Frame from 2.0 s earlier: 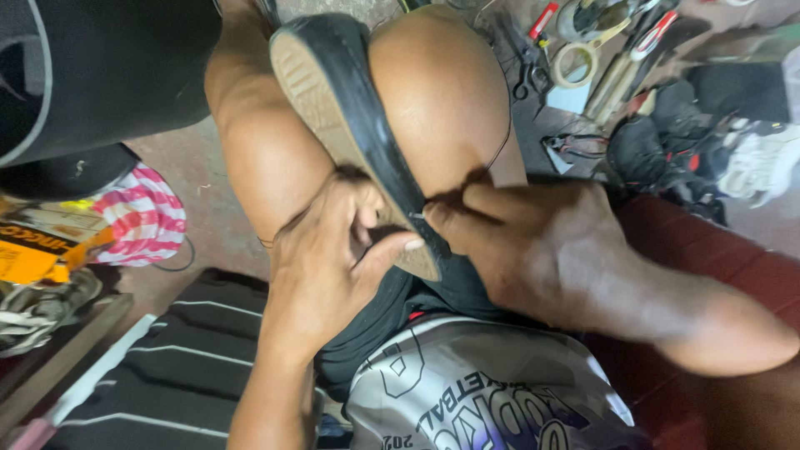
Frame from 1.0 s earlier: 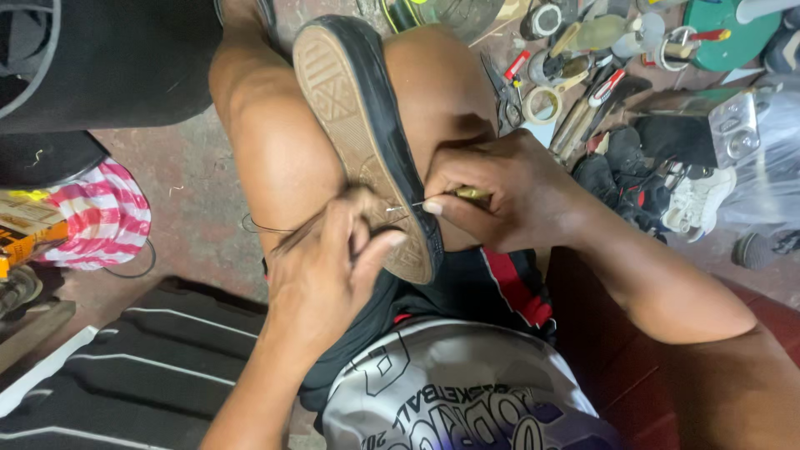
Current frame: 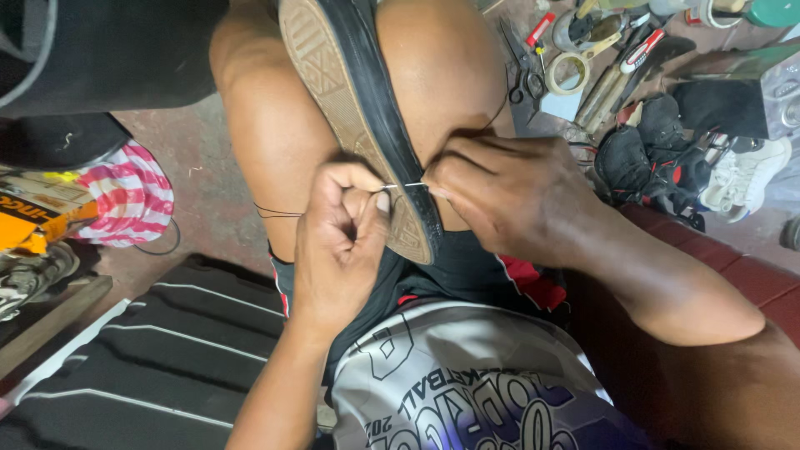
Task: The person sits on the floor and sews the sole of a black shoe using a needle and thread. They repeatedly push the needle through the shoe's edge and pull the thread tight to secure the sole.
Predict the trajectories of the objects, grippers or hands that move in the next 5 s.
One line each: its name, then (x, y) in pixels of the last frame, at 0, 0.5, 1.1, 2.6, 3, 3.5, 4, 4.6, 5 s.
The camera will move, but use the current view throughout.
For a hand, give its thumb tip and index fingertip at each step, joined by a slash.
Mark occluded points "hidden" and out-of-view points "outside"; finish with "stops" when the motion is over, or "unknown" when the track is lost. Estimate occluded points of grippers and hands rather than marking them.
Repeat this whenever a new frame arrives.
black shoe with tan sole: (362, 122) (363, 132) (366, 110) (374, 102) (391, 126) (382, 132) (384, 127) (377, 128) (376, 129)
stitching awl with brass handle: (421, 185) (443, 183) hidden hidden (499, 188) (461, 186) (462, 184) (448, 192) (480, 209)
black sewing thread: (282, 212) (283, 221) (453, 181) (462, 124) (459, 185) (387, 188) (355, 214) (320, 226) (312, 189)
left hand: (386, 198)/(378, 189) (393, 206)/(373, 180) (459, 217)/(433, 166) (454, 224)/(378, 100) (387, 214)/(365, 158) (390, 217)/(365, 180) (350, 227)/(341, 239) (264, 221)/(255, 235) (398, 226)/(366, 196)
right hand: (439, 187)/(440, 182) (434, 200)/(481, 177) (489, 196)/(559, 191) (706, 34)/(720, 19) (485, 179)/(469, 137) (413, 220)/(430, 145) (419, 221)/(434, 148) (411, 215)/(420, 151) (452, 259)/(458, 128)

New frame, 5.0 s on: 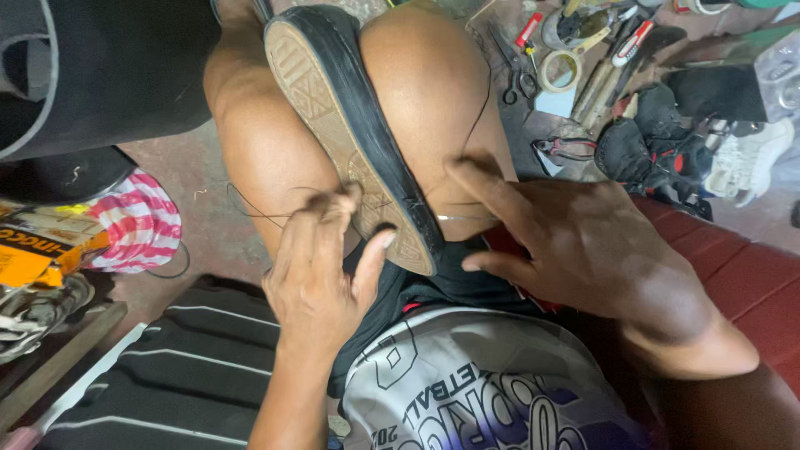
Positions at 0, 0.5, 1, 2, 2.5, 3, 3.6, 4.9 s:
black shoe with tan sole: (354, 141) (356, 145) (357, 144) (362, 141) (366, 141) (361, 157) (357, 157) (353, 152)
stitching awl with brass handle: (460, 217) (426, 198) (421, 201) (410, 207) (418, 203) (417, 202) (425, 191) (409, 194)
black sewing thread: (294, 206) (378, 208) (470, 127) (462, 152) (462, 152) (462, 152) (462, 152) (279, 219)
left hand: (384, 236)/(349, 209) (315, 228)/(318, 257) (391, 225)/(336, 246) (419, 234)/(356, 186) (412, 228)/(365, 187) (408, 228)/(365, 189) (404, 227)/(361, 188) (377, 215)/(363, 201)
right hand: (438, 268)/(430, 139) (410, 258)/(436, 187) (436, 199)/(443, 224) (461, 217)/(430, 198) (467, 221)/(433, 195) (469, 204)/(424, 194) (425, 196)/(425, 189) (434, 196)/(416, 186)

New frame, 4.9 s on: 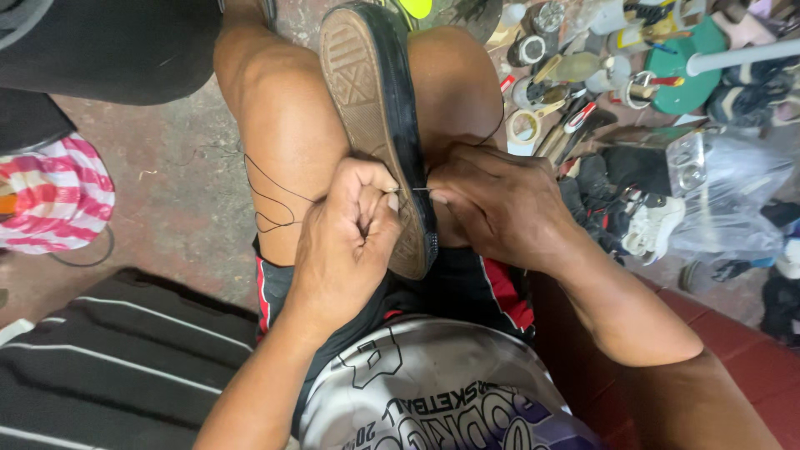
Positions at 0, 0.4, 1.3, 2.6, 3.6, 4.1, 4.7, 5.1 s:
black shoe with tan sole: (379, 140) (383, 142) (387, 131) (391, 136) (395, 124) (392, 139) (395, 146) (389, 139)
stitching awl with brass handle: (425, 189) (426, 192) (537, 193) (467, 181) (411, 194) (435, 200) (465, 208) (452, 200)
black sewing thread: (285, 198) (285, 198) (455, 176) (426, 188) (297, 192) (447, 137) (359, 216) (373, 207)
left hand: (391, 205)/(382, 189) (392, 205)/(380, 178) (441, 211)/(404, 159) (426, 198)/(423, 186) (452, 222)/(417, 105) (451, 227)/(396, 102) (354, 229)/(354, 227) (352, 213)/(316, 235)
right hand: (447, 194)/(435, 181) (426, 202)/(450, 188) (500, 189)/(556, 196) (442, 193)/(448, 183) (442, 195)/(447, 196) (534, 200)/(518, 178) (419, 240)/(436, 163) (410, 216)/(424, 162)

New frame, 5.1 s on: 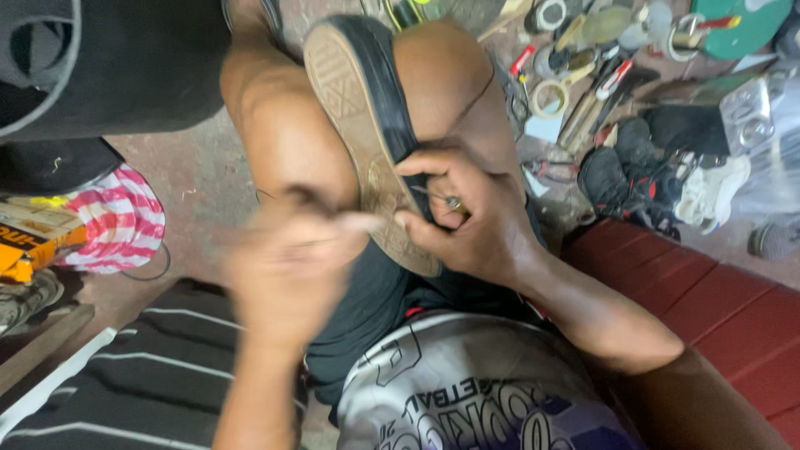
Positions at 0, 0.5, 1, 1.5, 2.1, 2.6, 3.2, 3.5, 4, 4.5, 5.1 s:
black shoe with tan sole: (378, 145) (375, 142) (372, 152) (371, 154) (371, 161) (370, 157) (377, 145) (377, 143) (378, 152) (372, 157) (381, 159)
stitching awl with brass handle: (446, 200) (449, 198) (426, 187) (471, 200) hidden hidden (415, 203) (417, 199) (418, 202) (409, 203) (451, 188)
black sewing thread: (365, 215) (359, 193) (302, 176) (304, 172) (283, 183) (311, 227) (473, 157) (473, 157) (473, 157) (473, 157) (352, 225)
left hand: (345, 223)/(310, 248) (341, 222)/(312, 182) (376, 205)/(345, 249) (378, 229)/(362, 216) (411, 237)/(354, 247) (133, 251)/(107, 251) (426, 235)/(373, 184) (427, 232)/(373, 181) (419, 227)/(374, 194) (417, 226)/(370, 195) (307, 217)/(322, 226)
right hand: (406, 220)/(412, 165) (419, 236)/(434, 130) (395, 251)/(411, 140) (446, 213)/(456, 206) (420, 204)/(437, 217) (542, 160)/(515, 150) (460, 217)/(431, 189) (461, 222)/(433, 189) (474, 217)/(431, 196) (443, 201)/(427, 199) (455, 192)/(441, 183)

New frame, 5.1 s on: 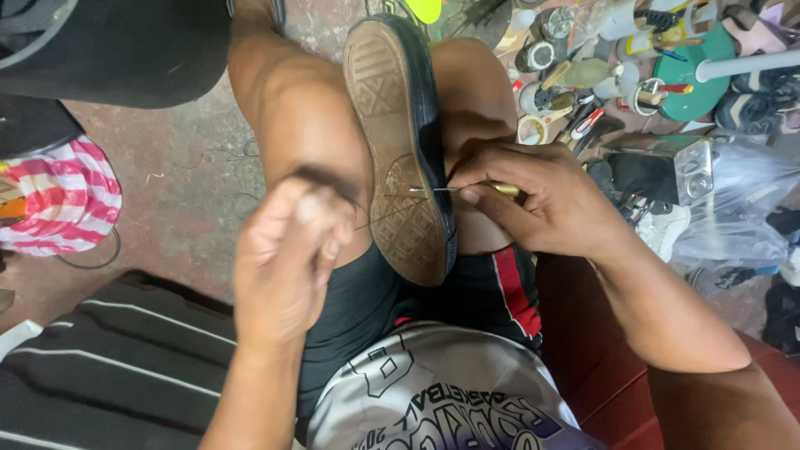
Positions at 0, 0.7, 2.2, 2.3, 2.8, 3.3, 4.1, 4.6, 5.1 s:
black shoe with tan sole: (400, 153) (399, 147) (399, 137) (397, 136) (405, 139) (410, 138) (400, 150) (397, 137) (406, 145)
stitching awl with brass handle: (465, 189) (438, 186) (468, 206) (451, 225) (510, 197) (487, 197) (454, 198) (457, 185) (458, 174)
black sewing thread: (362, 215) (302, 182) (305, 161) (304, 160) (305, 177) (478, 124) (328, 177) (326, 167) (319, 162)
left hand: (326, 199)/(339, 211) (400, 197)/(390, 179) (434, 192)/(430, 182) (426, 190)/(422, 176) (456, 219)/(459, 111) (460, 219)/(427, 92) (376, 214)/(344, 250) (280, 199)/(247, 174) (392, 185)/(363, 228)
right hand: (468, 193)/(457, 183) (467, 198)/(463, 184) (454, 242)/(463, 192) (453, 242)/(460, 185) (466, 209)/(477, 200) unknown

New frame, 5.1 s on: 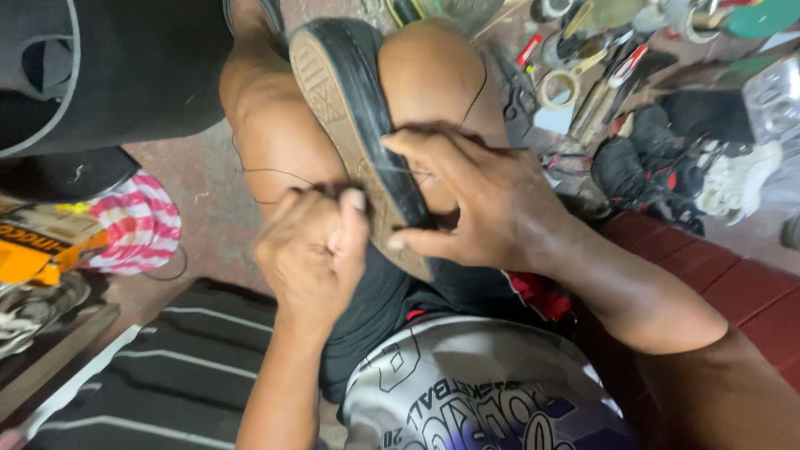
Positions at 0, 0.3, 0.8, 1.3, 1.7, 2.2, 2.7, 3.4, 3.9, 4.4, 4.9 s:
black shoe with tan sole: (362, 150) (372, 145) (371, 151) (378, 151) (376, 154) (375, 146) (371, 170) (357, 173) (390, 154) (356, 161) (369, 157)
stitching awl with brass handle: (415, 172) (457, 185) (441, 191) (424, 197) (410, 202) (412, 198) (415, 202) (431, 185) (449, 162) (431, 168) (423, 164)
black sewing thread: (281, 179) (280, 175) (462, 111) (319, 201) (480, 146) (480, 146) (480, 146) (480, 146) (280, 166) (302, 167) (313, 165)
left hand: (357, 190)/(332, 236) (336, 212)/(328, 209) (388, 217)/(335, 236) (202, 202)/(188, 211) (423, 229)/(363, 186) (423, 228)/(365, 179) (408, 222)/(369, 182) (394, 219)/(356, 183) (323, 193)/(330, 192) (375, 183)/(359, 179) (386, 182)/(371, 184)
right hand: (402, 250)/(406, 134) (441, 225)/(451, 189) (421, 181)/(432, 200) (546, 134)/(507, 131) (453, 214)/(430, 193) (459, 214)/(430, 188) (457, 206)/(427, 191) (441, 190)/(434, 179) (450, 167)/(459, 168) (428, 174)/(438, 166) (427, 175)/(478, 161)

